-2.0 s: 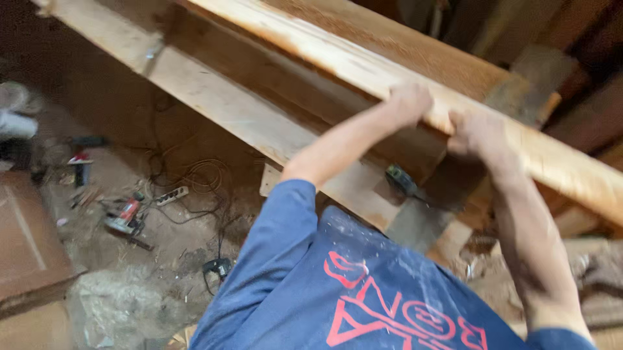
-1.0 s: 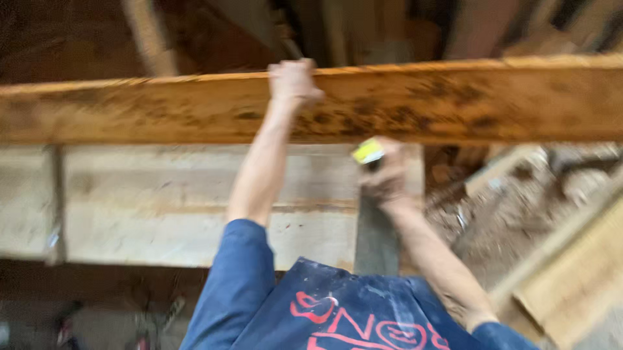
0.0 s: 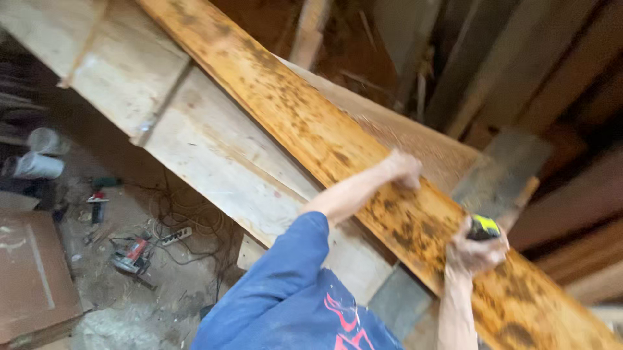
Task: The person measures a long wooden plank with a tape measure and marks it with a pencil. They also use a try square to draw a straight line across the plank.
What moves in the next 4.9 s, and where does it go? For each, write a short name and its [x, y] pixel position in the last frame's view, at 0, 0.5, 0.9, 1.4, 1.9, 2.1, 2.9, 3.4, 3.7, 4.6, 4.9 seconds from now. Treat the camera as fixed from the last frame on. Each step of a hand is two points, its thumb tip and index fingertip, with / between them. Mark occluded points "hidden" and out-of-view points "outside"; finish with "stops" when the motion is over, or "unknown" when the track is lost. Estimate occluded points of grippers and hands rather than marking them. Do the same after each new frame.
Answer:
long wooden plank: [360, 170] [384, 193] [364, 173] [319, 160] [330, 207] [329, 213] [342, 185] [320, 169] stops
yellow and black tape measure: [483, 228] [455, 192] [420, 173] [383, 215] [327, 287] [322, 309] [369, 238] [283, 233] [243, 187] [225, 159] hidden
left hand: [408, 183]/[407, 176] [388, 195]/[382, 173] [395, 205]/[367, 189] [379, 226]/[348, 204] [333, 205]/[337, 203] [325, 218]/[330, 215] [338, 234]/[341, 231] [253, 264]/[264, 261] [195, 294]/[211, 285] [103, 257]/[115, 252] [80, 222]/[95, 211]
right hand: [467, 219]/[493, 229] [447, 187]/[462, 190] [417, 161]/[415, 172] [364, 213]/[398, 214] [309, 289]/[336, 283] [310, 304]/[327, 299] [356, 238]/[379, 232] [265, 234]/[283, 234] [236, 200]/[249, 198] [142, 175]/[142, 176] [86, 166]/[97, 174]

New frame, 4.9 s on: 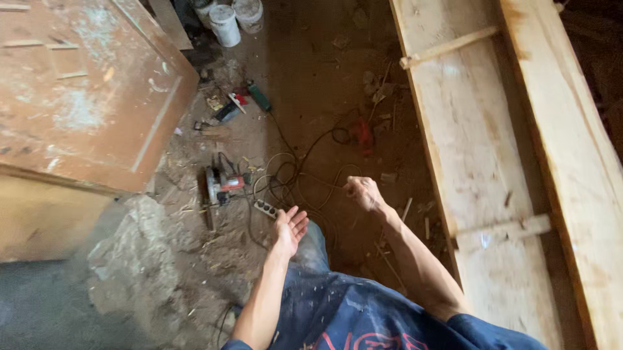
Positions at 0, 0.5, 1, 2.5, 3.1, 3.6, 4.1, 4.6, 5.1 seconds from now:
long wooden plank: [579, 170] [579, 170] [579, 170] [579, 170] [579, 170] outside outside [515, 219] [515, 219]
left hand: [280, 211]/[296, 208] [286, 61]/[302, 68] outside outside outside outside outside outside outside
right hand: [352, 180]/[347, 191] [371, 74]/[366, 81] outside outside outside outside outside outside outside

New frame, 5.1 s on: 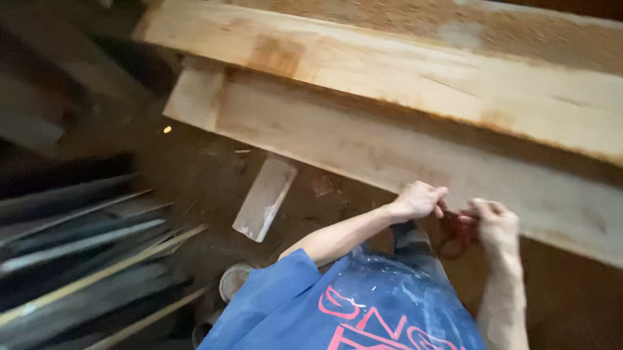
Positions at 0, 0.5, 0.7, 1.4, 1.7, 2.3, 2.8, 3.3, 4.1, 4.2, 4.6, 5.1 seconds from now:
long wooden plank: [458, 83] [458, 83] [458, 83] [458, 83] [458, 83] [458, 83] outside outside outside outside outside hidden
left hand: [445, 191]/[445, 207] [611, 255]/[602, 252] outside outside outside outside outside outside outside outside outside outside
right hand: [477, 200]/[471, 204] outside outside outside outside outside outside outside outside outside outside outside

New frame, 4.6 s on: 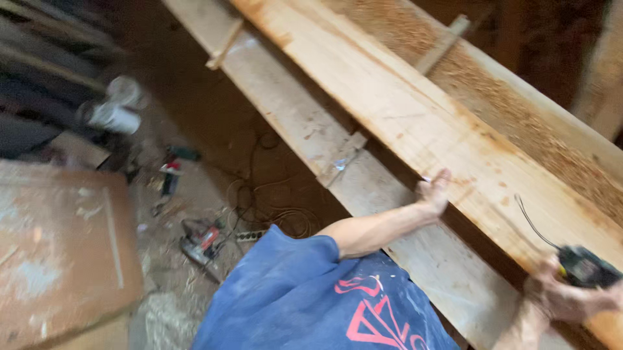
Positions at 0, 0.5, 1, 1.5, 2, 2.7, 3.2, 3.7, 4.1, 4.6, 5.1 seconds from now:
long wooden plank: [496, 185] outside outside outside outside outside outside outside outside outside outside
yellow and black tape measure: [586, 267] [548, 268] [305, 239] [192, 218] [169, 193] [126, 97] [86, 46] outside outside outside outside
left hand: [452, 170]/[442, 183] [438, 222]/[438, 223] [292, 221]/[304, 222] [184, 216]/[200, 215] [172, 200]/[180, 199] [105, 129]/[105, 132] [49, 67]/[49, 68] [30, 2]/[32, 4] outside outside outside
right hand: [551, 264]/[609, 278] [530, 268]/[547, 260] [319, 240]/[320, 243] [190, 234]/[193, 211] [154, 203]/[161, 190] [119, 101]/[132, 101] [79, 50]/[96, 48] outside outside outside outside

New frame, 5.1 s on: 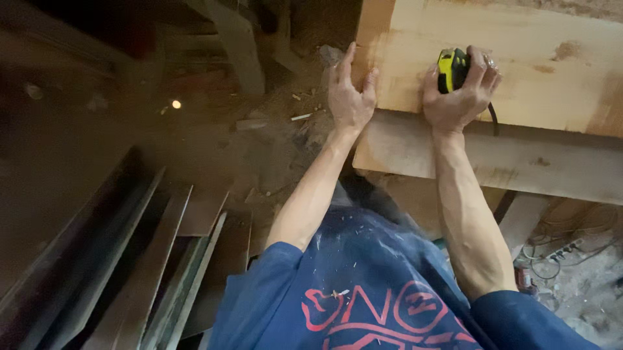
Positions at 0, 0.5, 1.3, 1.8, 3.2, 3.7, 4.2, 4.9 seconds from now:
long wooden plank: [516, 66] [519, 69] [518, 81] [479, 99] [493, 81] stops
yellow and black tape measure: [453, 71] [454, 73] [447, 75] [447, 75] [349, 101] [358, 105] [413, 59] [399, 60]
left hand: [375, 73]/[350, 47] [372, 72]/[346, 52] [361, 90]/[360, 86] [363, 105]/[358, 96] [307, 100]/[305, 86] [315, 96]/[316, 98] [290, 12]/[290, 13] [273, 19]/[262, 8]
right hand: [439, 71]/[471, 52] [438, 70]/[477, 52] [395, 116]/[402, 120] [416, 110]/[412, 100] [348, 117]/[349, 82] [352, 121]/[354, 106] [399, 57]/[412, 54] [383, 61]/[392, 60]

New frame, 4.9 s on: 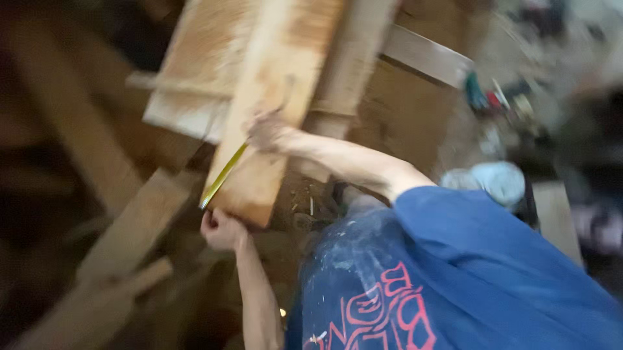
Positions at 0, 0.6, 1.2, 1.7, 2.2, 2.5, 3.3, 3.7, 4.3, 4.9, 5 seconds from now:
yellow and black tape measure: [258, 134] [338, 74] outside outside outside outside outside outside outside outside outside
left hand: [216, 212]/[209, 217] [329, 158]/[321, 157] [466, 50]/[459, 47] outside outside outside outside outside outside outside outside
right hand: [256, 144]/[258, 138] [333, 79]/[338, 62] outside outside outside outside outside outside outside outside outside

